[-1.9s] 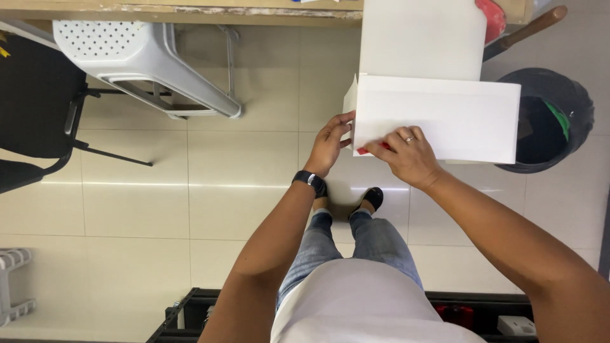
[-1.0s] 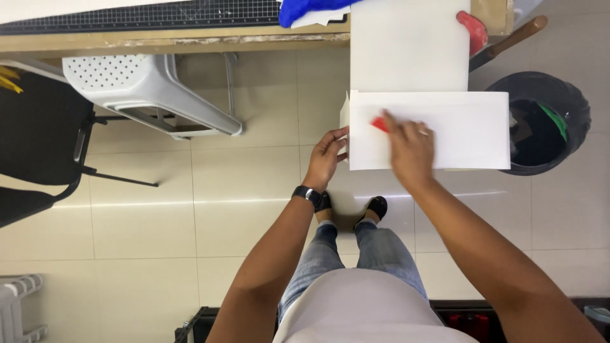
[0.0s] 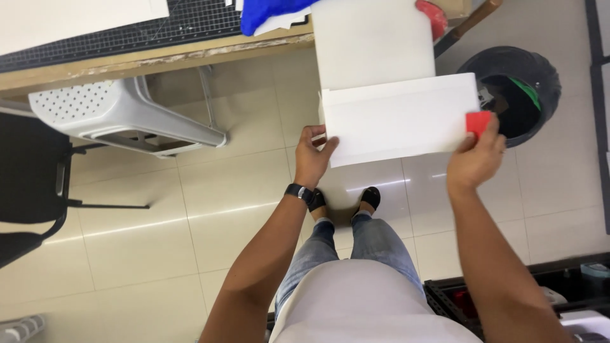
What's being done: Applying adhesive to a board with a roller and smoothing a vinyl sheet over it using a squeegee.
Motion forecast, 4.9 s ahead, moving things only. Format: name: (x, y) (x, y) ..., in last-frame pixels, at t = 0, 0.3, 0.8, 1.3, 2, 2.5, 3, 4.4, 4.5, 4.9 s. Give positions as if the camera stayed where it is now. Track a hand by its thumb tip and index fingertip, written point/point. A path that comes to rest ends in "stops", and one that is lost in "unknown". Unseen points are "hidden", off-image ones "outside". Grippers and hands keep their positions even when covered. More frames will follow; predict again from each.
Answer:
cardboard box wrapped in white sheet: (400, 119) (402, 121) (400, 121) (402, 119) (358, 128) (369, 132) (369, 130) (369, 128) (371, 125) (374, 124)
red squeegee: (478, 124) (377, 139) (394, 134) (441, 171) (423, 184) (439, 116) (437, 97) (362, 91) (390, 103) (370, 93)
left hand: (337, 139)/(325, 129) (335, 133)/(321, 127) (332, 133)/(319, 127) (357, 137)/(366, 123) (427, 121)/(443, 119) (395, 145)/(395, 115) (389, 161)/(385, 121) (383, 160)/(379, 122) (363, 161)/(346, 118) (350, 162)/(286, 121)
right hand: (470, 137)/(492, 118) (387, 156)/(384, 147) (400, 151)/(404, 140) (437, 180)/(461, 150) (428, 192)/(431, 162) (452, 127)/(444, 115) (446, 104)/(442, 94) (369, 97)/(360, 81) (399, 108)/(394, 98) (382, 94)/(376, 89)

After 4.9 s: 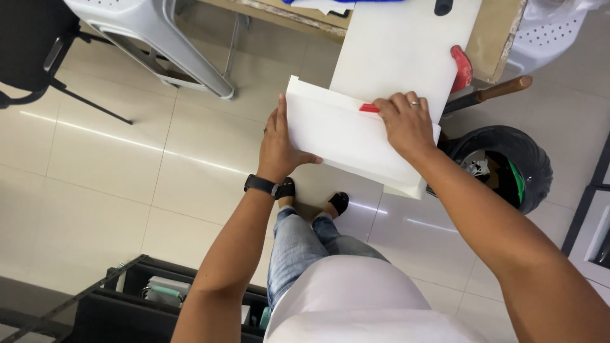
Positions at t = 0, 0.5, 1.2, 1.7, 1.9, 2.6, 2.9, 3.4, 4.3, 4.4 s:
cardboard box wrapped in white sheet: (360, 137) (374, 141) (375, 139) (373, 143) (376, 141) (378, 140) stops
red squeegee: (371, 108) (362, 118) (320, 91) (351, 156) (398, 169) (329, 155) (428, 186) (396, 166) (337, 155) (354, 157)
left hand: (321, 161)/(279, 94) (336, 166)/(292, 101) (336, 166)/(290, 104) (332, 168)/(306, 102) (329, 166)/(303, 102) (330, 163)/(306, 103) (333, 166)/(306, 104) (335, 165)/(306, 103) stops
right hand: (381, 114)/(378, 107) (370, 122)/(369, 117) (329, 99)/(323, 87) (351, 169)/(356, 155) (392, 186)/(396, 178) (338, 171)/(346, 157) (418, 193)/(431, 188) (392, 178)/(400, 172) (336, 169)/(344, 152) (355, 175)/(359, 156)

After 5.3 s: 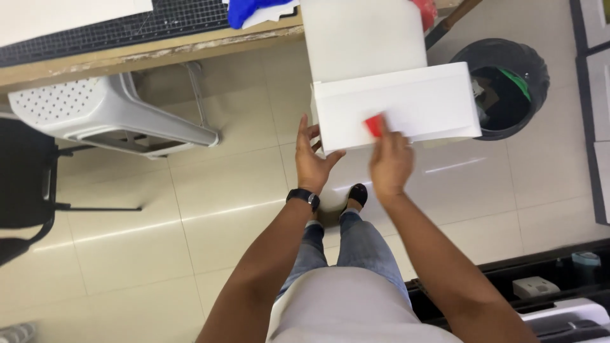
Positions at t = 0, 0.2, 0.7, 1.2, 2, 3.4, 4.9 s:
cardboard box wrapped in white sheet: (396, 108) (397, 107) (391, 112) (396, 111) (396, 109) (398, 111) (362, 121)
red squeegee: (376, 126) (329, 140) (320, 93) (365, 126) (341, 132) (497, 115) (435, 121)
left hand: (345, 151)/(301, 117) (341, 152)/(313, 119) (340, 154)/(319, 124) (309, 125)/(318, 125) (322, 125)/(319, 125) (334, 125)/(313, 115) (402, 128)/(395, 98)
right hand: (379, 139)/(380, 119) (338, 152)/(329, 132) (331, 97)/(324, 88) (373, 144)/(374, 132) (353, 134)/(343, 128) (489, 120)/(518, 102) (446, 126)/(440, 119)

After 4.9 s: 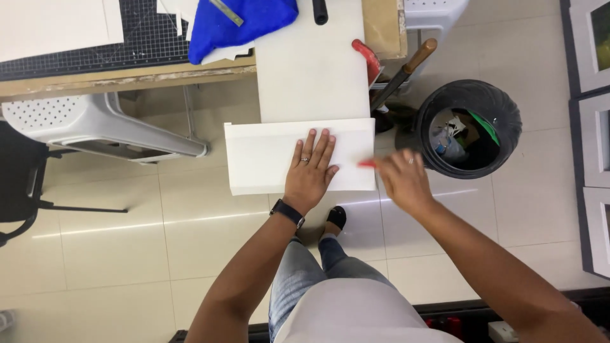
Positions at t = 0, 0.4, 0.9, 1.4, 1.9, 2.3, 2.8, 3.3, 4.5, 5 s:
cardboard box wrapped in white sheet: (301, 157) (302, 157) (305, 153) (305, 155) (314, 170) (329, 149) (321, 150) (297, 166) (296, 158) (295, 151)
red squeegee: (368, 164) (340, 95) (329, 76) stops
left hand: (338, 167)/(334, 139) (330, 165)/(323, 136) (259, 157)/(226, 141) (255, 154)/(220, 139) (319, 185)/(288, 159) (233, 155)/(244, 143) (268, 168)/(235, 150) (324, 204)/(309, 184) (172, 198)/(174, 169) (239, 174)/(244, 151)
right hand: (376, 171)/(371, 163) (345, 103)/(338, 81) (385, 131)/(387, 129) (370, 131)/(365, 133) (392, 143)/(382, 157) (402, 135)/(400, 134) (390, 150)/(399, 148) (244, 225)/(240, 178) outside outside

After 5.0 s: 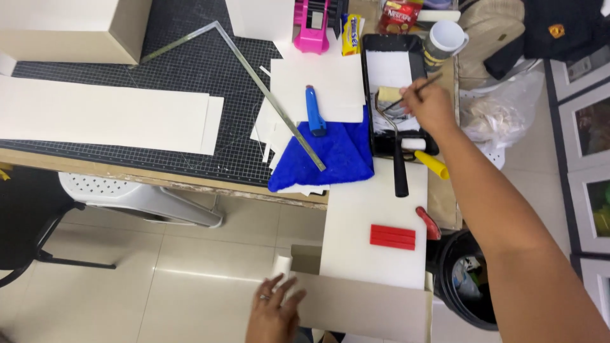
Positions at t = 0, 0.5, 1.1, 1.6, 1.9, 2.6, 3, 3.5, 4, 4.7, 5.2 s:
thin long-handled glue brush: (413, 92) (412, 91) (520, 261) outside (470, 334) (468, 324) outside outside outside outside (496, 157)
left hand: (290, 311)/(303, 290) outside/(375, 316) (402, 337)/(419, 316) (414, 334)/(437, 317) (414, 333)/(439, 318) (412, 332)/(438, 319) (413, 337)/(415, 303) (408, 340)/(408, 298) (409, 339)/(408, 298) (410, 337)/(409, 295) (405, 339)/(412, 300)
right hand: (403, 88)/(405, 99) (403, 87)/(405, 98) (506, 242)/(517, 252) (474, 328)/(468, 334) (457, 318)/(459, 326) (459, 306)/(457, 318) outside (455, 342)/outside outside outside (496, 152)/(494, 148)

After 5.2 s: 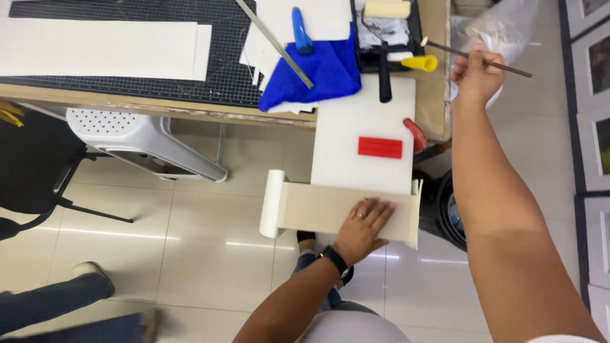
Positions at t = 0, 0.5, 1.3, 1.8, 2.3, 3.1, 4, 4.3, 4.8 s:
red squeegee: (380, 148) (380, 148) (437, 160) (432, 196) (449, 241) (422, 207) (416, 224) (411, 234) (415, 228)
thin long-handled glue brush: (477, 59) (417, 47) hidden hidden hidden hidden hidden hidden hidden
left hand: (388, 243)/(393, 205) (383, 242)/(392, 207) (410, 225)/(421, 217) (389, 242)/(410, 206) (394, 229)/(416, 221) (386, 236)/(410, 225) (387, 242)/(398, 216) (386, 241)/(398, 216) (386, 241)/(396, 220)
right hand: (476, 52)/(474, 48) (440, 49)/(458, 53) (432, 162)/(445, 145) (426, 197)/(433, 191) (445, 239)/(456, 222) (424, 213)/(426, 194) (421, 232)/(419, 215) (419, 243)/(414, 228) (424, 235)/(416, 221)

